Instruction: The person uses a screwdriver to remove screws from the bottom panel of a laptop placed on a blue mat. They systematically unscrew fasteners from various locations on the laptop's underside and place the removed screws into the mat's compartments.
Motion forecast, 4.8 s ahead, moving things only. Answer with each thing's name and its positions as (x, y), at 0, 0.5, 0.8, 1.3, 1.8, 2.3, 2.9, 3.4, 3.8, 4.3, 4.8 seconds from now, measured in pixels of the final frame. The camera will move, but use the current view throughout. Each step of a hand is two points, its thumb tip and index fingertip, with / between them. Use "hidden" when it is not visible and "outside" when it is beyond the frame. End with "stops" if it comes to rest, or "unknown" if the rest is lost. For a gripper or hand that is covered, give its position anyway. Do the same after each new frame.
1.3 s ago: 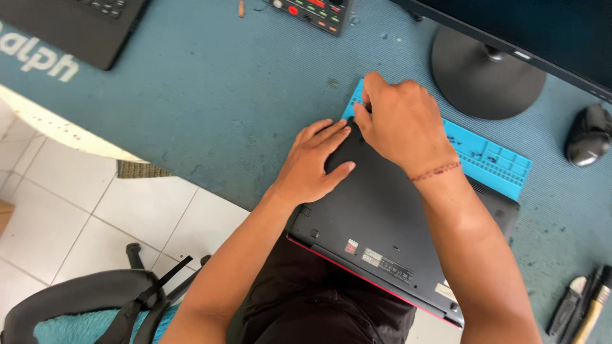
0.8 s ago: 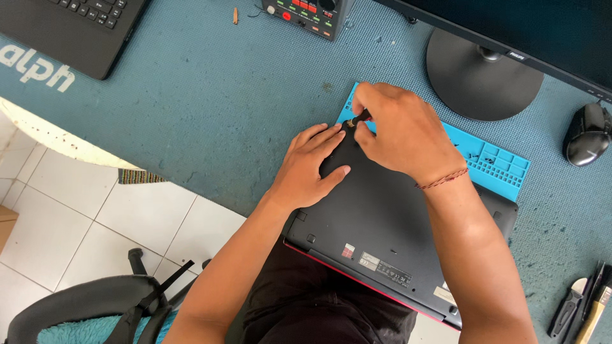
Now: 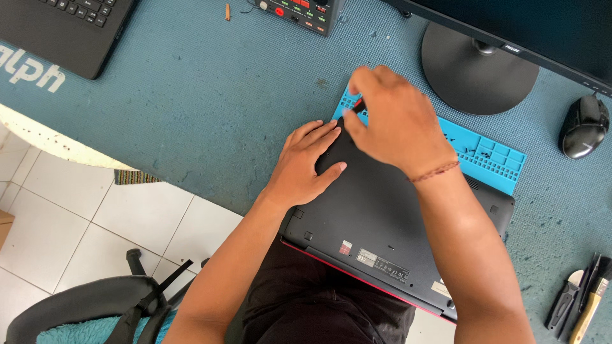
black and red screwdriver: (359, 106) (363, 106) (363, 105) (360, 110) (365, 104) (361, 110) (363, 107) (362, 109) (362, 107) (366, 109) (379, 106)
right hand: (352, 111)/(353, 96) (360, 99)/(363, 95) (352, 101)/(366, 91) (367, 120)/(348, 104) (356, 102)/(369, 90) (364, 119)/(357, 100) (358, 112)/(353, 98) (353, 115)/(355, 94) (356, 112)/(356, 94) (364, 115)/(361, 100) (385, 97)/(389, 92)

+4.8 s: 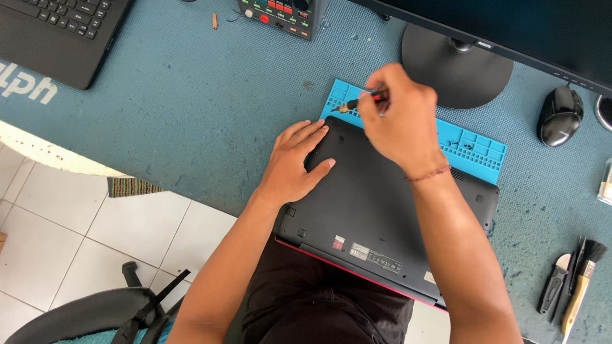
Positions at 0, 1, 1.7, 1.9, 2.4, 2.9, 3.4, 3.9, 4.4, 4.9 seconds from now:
black and red screwdriver: (361, 102) (467, 259) (481, 263) (493, 262) (502, 263) (500, 261) (489, 254) (530, 281) (511, 282) (523, 286)
small black screw: (332, 111) (422, 238) (464, 248) hidden hidden hidden hidden hidden hidden hidden
left hand: (331, 162)/(327, 128) (432, 252)/(437, 238) (463, 250)/(461, 245) (467, 227)/(466, 227) (479, 145)/(467, 150) (472, 144)/(457, 150) (416, 190)/(416, 190) (275, 230)/(300, 222) (297, 246)/(318, 220) (342, 267)/(339, 221)
right hand: (367, 93)/(370, 89) (486, 261)/(483, 260) (498, 265)/(493, 266) (509, 268)/(507, 267) (514, 268)/(506, 273) (511, 265)/(505, 270) (501, 266)/(504, 269) (514, 284)/(528, 288) (502, 285)/(512, 294) (461, 281)/(470, 284)

